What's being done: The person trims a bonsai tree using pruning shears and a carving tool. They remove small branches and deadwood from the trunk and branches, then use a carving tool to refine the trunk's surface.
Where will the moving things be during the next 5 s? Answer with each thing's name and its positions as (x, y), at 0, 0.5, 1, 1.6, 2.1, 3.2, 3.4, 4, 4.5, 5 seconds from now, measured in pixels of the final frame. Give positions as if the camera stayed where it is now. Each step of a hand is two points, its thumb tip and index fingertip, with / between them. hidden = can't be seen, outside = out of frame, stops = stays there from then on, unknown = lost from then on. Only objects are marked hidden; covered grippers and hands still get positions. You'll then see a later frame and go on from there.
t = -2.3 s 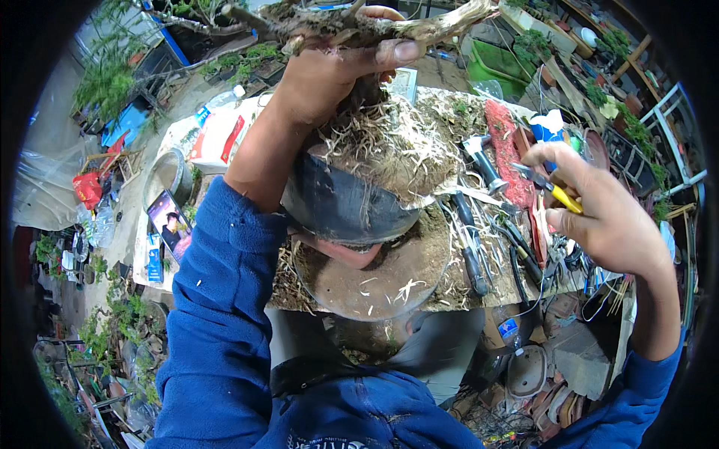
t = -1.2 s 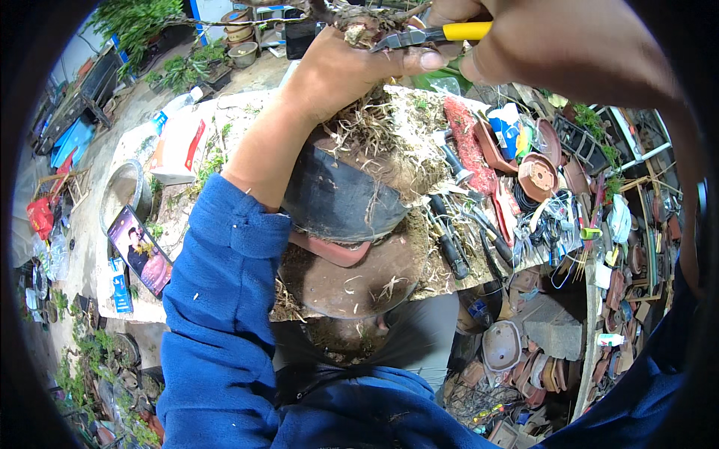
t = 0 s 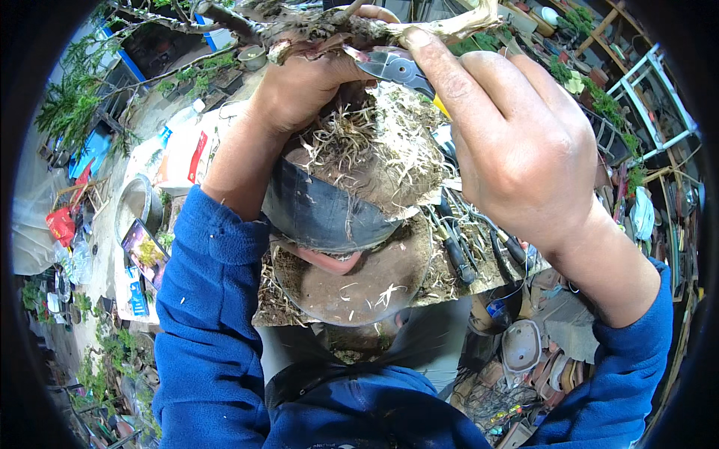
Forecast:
yellow-handled cutters: (421, 83) (515, 194) (500, 177) (400, 72) (404, 67) (411, 74) (391, 58) (485, 149) (422, 64) (416, 68)
left hand: (385, 61)/(389, 26) (387, 50)/(378, 22) (389, 54)/(385, 26) (366, 68)/(367, 51) (383, 70)/(384, 33) (389, 69)/(399, 29) (383, 74)/(379, 41) (408, 60)/(402, 32) (400, 66)/(403, 29) (404, 67)/(403, 31)
right hand: (478, 104)/(416, 40) (503, 192)/(507, 127) (487, 202)/(465, 155) (390, 113)/(365, 90) (395, 107)/(379, 93) (456, 84)/(493, 92) (446, 83)/(489, 94) (476, 154)/(466, 133) (414, 106)/(449, 109) (415, 85)/(409, 70)

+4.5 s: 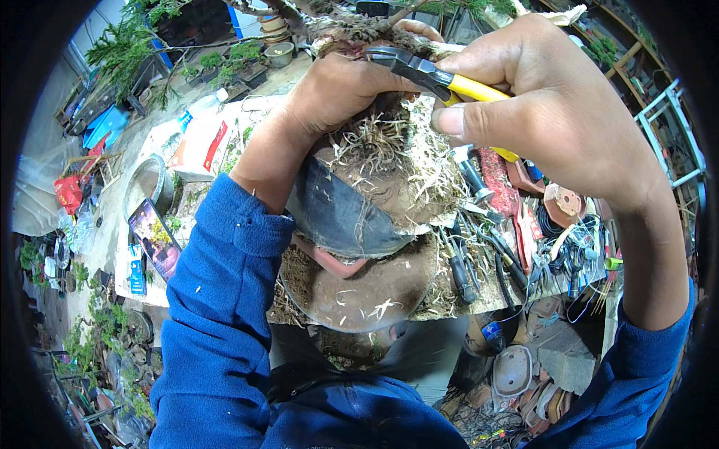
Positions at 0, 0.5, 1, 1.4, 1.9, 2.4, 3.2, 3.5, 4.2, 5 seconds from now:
bonsai tree in black pot: (380, 114) (377, 116) (376, 116) (373, 117) (372, 117) (319, 116) (292, 139) (293, 115) (299, 129) (301, 126)
yellow-handled cutters: (452, 83) (445, 86) (456, 75) (510, 186) (477, 160) (531, 143) (343, 125) (341, 130) (370, 129) (348, 115)
rectangular terracotta tray: (335, 264) (335, 264) (335, 264) (335, 264) (336, 263) (325, 271) (324, 275) (335, 268) stops
round soil-covered turntable: (357, 281) (357, 281) (357, 281) (357, 281) (356, 279) (354, 276) (359, 289) (372, 280) stops
left hand: (428, 81)/(435, 45) (432, 83)/(434, 47) (439, 85)/(439, 50) (444, 79)/(439, 41) (438, 81)/(429, 49) (372, 61)/(350, 43) (313, 98)/(315, 25) (310, 108)/(312, 22) (347, 97)/(320, 30) (332, 93)/(321, 24)
right hand: (440, 123)/(472, 130) (443, 103)/(438, 87) (522, 112)/(487, 64) (511, 206)/(495, 162) (465, 197)/(442, 111) (550, 125)/(515, 123) (345, 156)/(347, 69) (346, 150)/(344, 68) (347, 178)/(373, 85) (368, 136)/(350, 63)

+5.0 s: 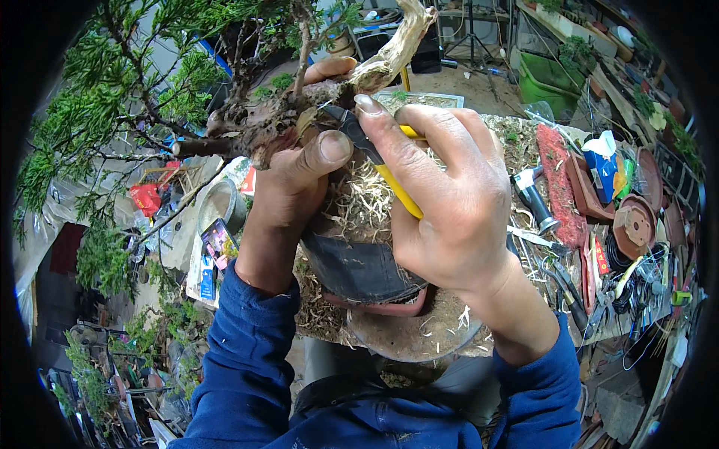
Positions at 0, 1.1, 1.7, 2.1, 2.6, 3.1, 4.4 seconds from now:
bonsai tree in black pot: (335, 174) (334, 171) (336, 172) (341, 170) (343, 172) (338, 154) (342, 162)
yellow-handled cutters: (380, 159) (379, 156) (386, 163) (394, 164) (417, 167) (371, 172) (403, 160)
left hand: (349, 146)/(347, 63) (350, 145)/(349, 63) (351, 144)/(349, 68) (374, 139)/(353, 66) (364, 133)/(346, 64) (345, 146)/(343, 58) (353, 137)/(349, 63)
right hand: (409, 176)/(368, 109) (415, 174)/(369, 107) (401, 185)/(360, 122) (390, 206)/(380, 123) (429, 193)/(413, 120) (395, 196)/(372, 111) (404, 187)/(399, 119)

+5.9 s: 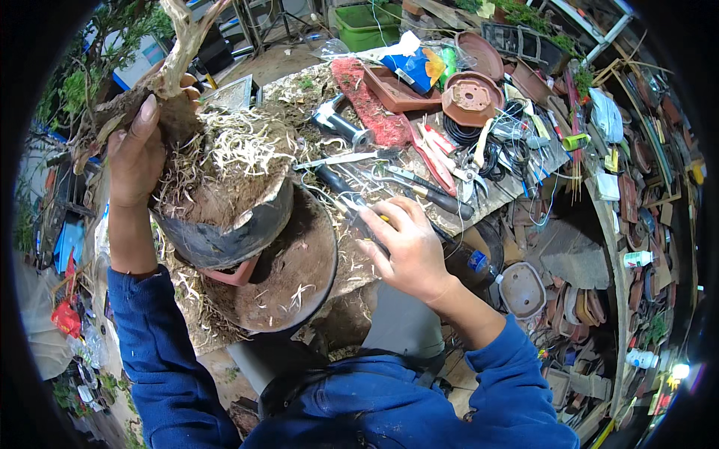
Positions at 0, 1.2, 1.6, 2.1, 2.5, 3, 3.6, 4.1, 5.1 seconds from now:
bonsai tree in black pot: (182, 129) (155, 168) (154, 170) (164, 152) (157, 144) (160, 133) (166, 135) (176, 154) (177, 151)
hooked metal carving tool with black handle: (429, 192) (429, 192) (365, 155) (355, 100) (215, 115) (197, 116) (206, 124) (218, 110) (212, 84)
left hand: (149, 105)/(172, 72) (147, 130)/(140, 92) (155, 133)/(139, 85) (176, 120)/(177, 62) (148, 154)/(170, 65) (120, 138)/(180, 72) (131, 131)/(180, 74) (170, 111)/(157, 114) (162, 82)/(161, 110)
right hand: (366, 245)/(363, 212) (349, 210)/(356, 202) (338, 154)/(349, 153) (319, 109)/(296, 81) (224, 118)/(213, 94) (209, 123)/(199, 87) (228, 124)/(216, 93) (218, 114)/(213, 96) (221, 94)/(210, 85)

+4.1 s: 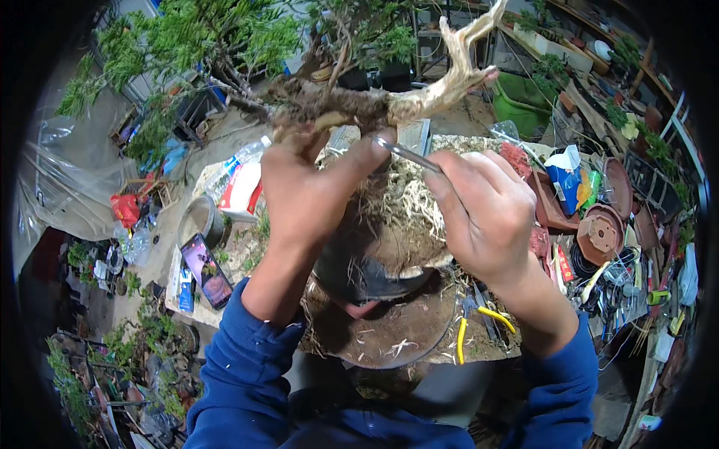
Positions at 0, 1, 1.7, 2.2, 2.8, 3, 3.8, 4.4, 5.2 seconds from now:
bonsai tree in black pot: (365, 180) (370, 179) (370, 184) (380, 173) (393, 168) (388, 172) (392, 171) (400, 171) (381, 179)
hooked metal carving tool with black handle: (427, 165) (417, 135) (417, 149) (416, 140) (432, 140) (435, 155) (427, 149) (439, 148) (442, 147)
left hand: (382, 138)/(355, 124) (388, 105)/(367, 127) (372, 157)/(380, 121) (356, 111)/(381, 94) (372, 111)/(386, 91) (366, 111)/(376, 93) (351, 107)/(390, 87) (378, 116)/(392, 97) (388, 113)/(394, 113)
right hand: (432, 175)/(438, 158) (435, 152)/(435, 141) (427, 160)/(430, 138) (423, 149)/(425, 126) (441, 152)/(439, 128) (454, 180)/(453, 150) (428, 165)/(431, 136) (439, 162)/(444, 135) (492, 209)/(486, 181)

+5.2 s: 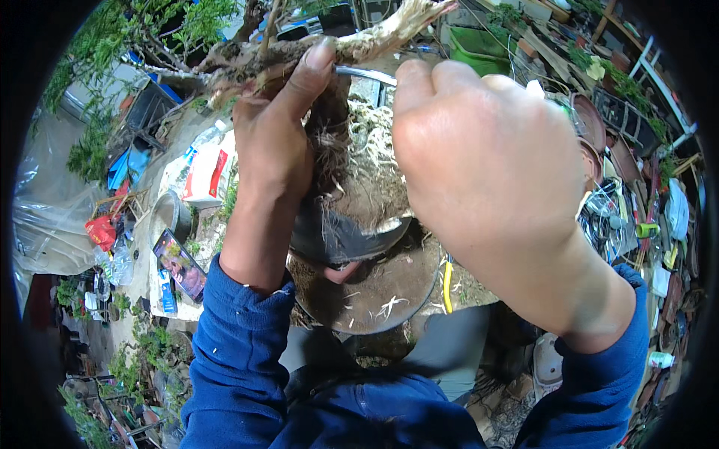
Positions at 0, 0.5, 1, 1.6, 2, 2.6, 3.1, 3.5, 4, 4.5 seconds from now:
bonsai tree in black pot: (328, 123) (325, 129) (324, 119) (327, 133) (336, 129) (348, 131) (344, 140) (336, 134) (332, 121) (313, 122)
hooked metal carving tool with black handle: (384, 77) (408, 118) (375, 77) (379, 76) (395, 86) (476, 194) (500, 236) (490, 178) (490, 197) (515, 240)
left hand: (323, 54)/(333, 57) (289, 87)/(304, 73) (315, 63)/(327, 36) (329, 54)/(331, 62) (304, 47)/(337, 53) (333, 41)/(359, 70) (356, 54)/(358, 70) (334, 64)/(334, 57) (310, 65)/(309, 53) (295, 59)/(298, 53)
right hand: (449, 130)/(437, 102) (411, 124)/(418, 122) (391, 92)/(398, 80) (429, 105)/(428, 106) (447, 119)/(445, 115) (433, 74)/(486, 58) (498, 244)/(503, 239) (494, 198)/(497, 189) (491, 205)/(489, 183) (491, 169)/(485, 158)

